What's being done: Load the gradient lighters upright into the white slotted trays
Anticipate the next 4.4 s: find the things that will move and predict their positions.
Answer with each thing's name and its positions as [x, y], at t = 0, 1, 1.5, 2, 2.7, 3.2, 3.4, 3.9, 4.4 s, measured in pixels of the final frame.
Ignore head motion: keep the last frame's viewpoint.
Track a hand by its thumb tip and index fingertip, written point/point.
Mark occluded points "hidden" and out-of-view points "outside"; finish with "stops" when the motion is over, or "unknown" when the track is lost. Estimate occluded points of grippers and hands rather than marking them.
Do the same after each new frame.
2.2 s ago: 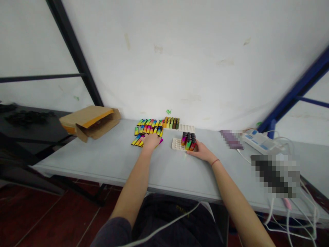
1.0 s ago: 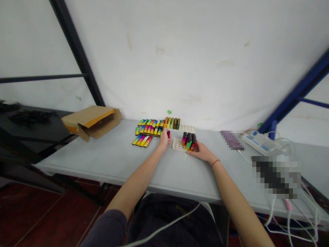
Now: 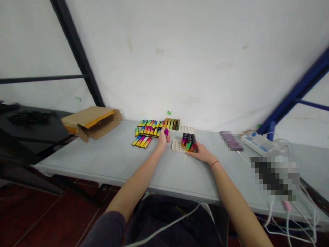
purple-gold gradient lighter: [167, 133] [183, 143] stops
red-gold gradient lighter: [147, 142] [147, 142] [150, 140] [153, 139] [171, 140] [169, 138] stops
left hand: [165, 127]/[168, 132] [185, 142]/[187, 139] [155, 134]/[157, 134] [154, 142]/[155, 141] [173, 131]/[174, 134] [167, 127]/[171, 136] [164, 128]/[168, 137] [165, 130]/[168, 136] [166, 128]/[169, 134]

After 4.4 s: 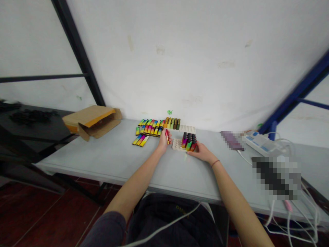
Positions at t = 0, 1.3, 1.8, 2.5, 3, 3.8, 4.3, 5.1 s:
red-gold gradient lighter: [168, 137] [167, 136] [173, 138] [185, 142] stops
silver-gold gradient lighter: [144, 141] [144, 141] [144, 141] [144, 141] hidden hidden [157, 147] [172, 137]
left hand: [166, 127]/[169, 133] [165, 130]/[168, 136] [172, 127]/[174, 132] [187, 144]/[188, 139] [157, 134]/[157, 132] [149, 138]/[150, 135] [161, 144]/[159, 145] [173, 126]/[174, 134]

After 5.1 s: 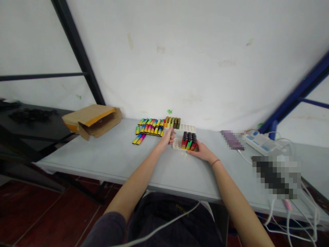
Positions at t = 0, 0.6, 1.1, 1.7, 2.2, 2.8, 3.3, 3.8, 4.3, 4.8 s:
silver-gold gradient lighter: [172, 136] [167, 134] [164, 133] [176, 134] [179, 136] stops
purple-gold gradient lighter: [141, 139] [141, 139] [141, 139] [141, 139] [141, 139] [152, 138] [160, 137] [163, 135] [169, 136] [168, 136]
left hand: [173, 125]/[174, 134] [166, 129]/[167, 135] [163, 129]/[164, 135] [179, 133]/[180, 131] [179, 135]/[182, 131] [153, 129]/[151, 128] [162, 140]/[158, 139] [166, 136]/[163, 139] [167, 126]/[170, 137] [168, 129]/[170, 137]

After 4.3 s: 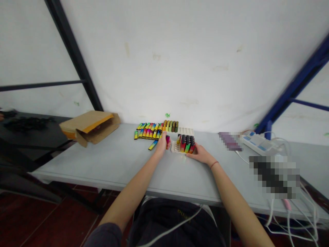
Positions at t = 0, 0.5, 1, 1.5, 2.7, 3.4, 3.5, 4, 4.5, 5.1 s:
purple-gold gradient lighter: [168, 140] [167, 140] [164, 140] [163, 140] [179, 141] stops
blue-gold gradient lighter: [153, 145] [153, 145] [153, 145] [153, 145] [153, 145] [157, 140] [156, 135] [165, 141] [164, 138] [162, 138]
left hand: [166, 130]/[169, 140] [167, 133]/[169, 141] [162, 136]/[166, 140] [160, 135]/[163, 140] [178, 141]/[179, 135] [160, 141]/[157, 142] [159, 138]/[158, 140] [168, 132]/[166, 136] [161, 133]/[164, 140] [160, 134]/[163, 140]

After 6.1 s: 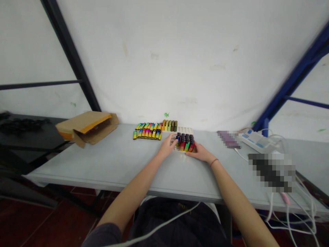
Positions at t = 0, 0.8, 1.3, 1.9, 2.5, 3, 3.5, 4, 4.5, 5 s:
green-gold gradient lighter: [135, 135] [134, 134] [155, 127] [165, 134] [164, 135] [164, 135] [171, 136] [179, 142] stops
left hand: [178, 141]/[179, 136] [136, 136]/[135, 134] [158, 127]/[157, 126] [163, 126]/[167, 135] unknown

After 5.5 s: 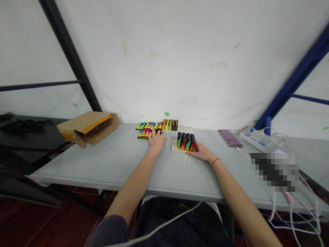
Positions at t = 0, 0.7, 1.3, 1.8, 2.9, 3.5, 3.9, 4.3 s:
silver-gold gradient lighter: [160, 134] [167, 141] [167, 138] [165, 136] [162, 136] [172, 133] [179, 140] [180, 141]
left hand: [165, 139]/[165, 135] [168, 142]/[165, 141] [166, 127]/[168, 134] [159, 124]/[165, 132] [160, 130]/[162, 136] [175, 131]/[175, 132] [181, 140]/[181, 138] [181, 141]/[181, 137]

